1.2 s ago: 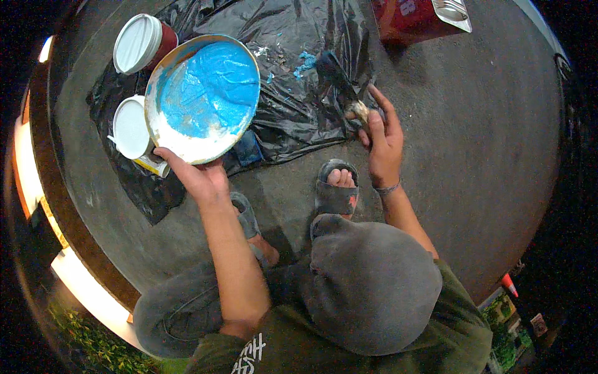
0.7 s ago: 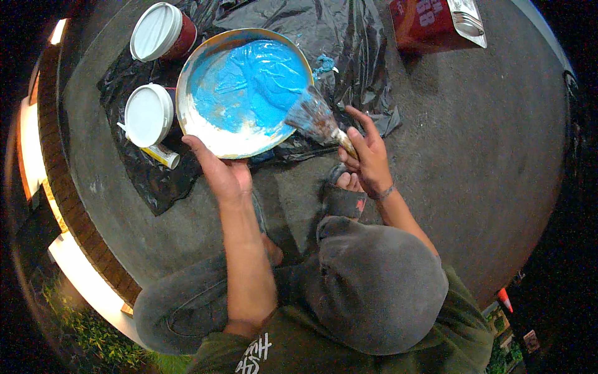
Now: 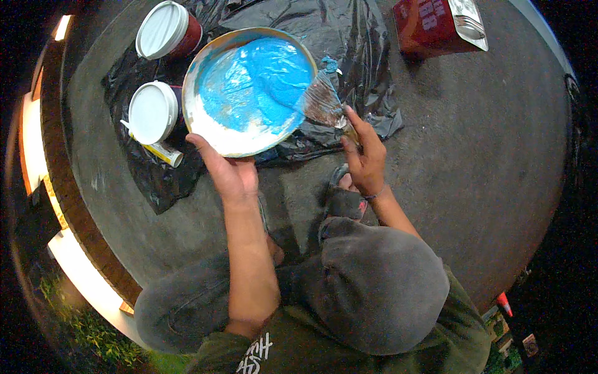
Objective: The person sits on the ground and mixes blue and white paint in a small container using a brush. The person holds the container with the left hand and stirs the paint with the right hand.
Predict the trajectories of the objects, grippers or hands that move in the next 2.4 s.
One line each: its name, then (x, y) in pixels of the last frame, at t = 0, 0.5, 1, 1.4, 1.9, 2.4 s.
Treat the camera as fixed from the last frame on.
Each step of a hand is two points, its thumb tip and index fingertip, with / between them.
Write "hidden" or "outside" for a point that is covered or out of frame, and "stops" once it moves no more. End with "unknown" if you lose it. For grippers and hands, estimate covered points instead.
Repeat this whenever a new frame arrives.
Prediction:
round metal pan with blue and white paint: (249, 92) (238, 91) (211, 86) (187, 82) (163, 97) (159, 107)
putty knife with wooden handle: (331, 109) (348, 111) (324, 109) (356, 110) (320, 113) (280, 104)
right hand: (344, 136)/(349, 107) (355, 124)/(358, 96) (344, 138)/(357, 100) (370, 132)/(381, 106) (336, 126)/(339, 99) (291, 121)/(288, 92)

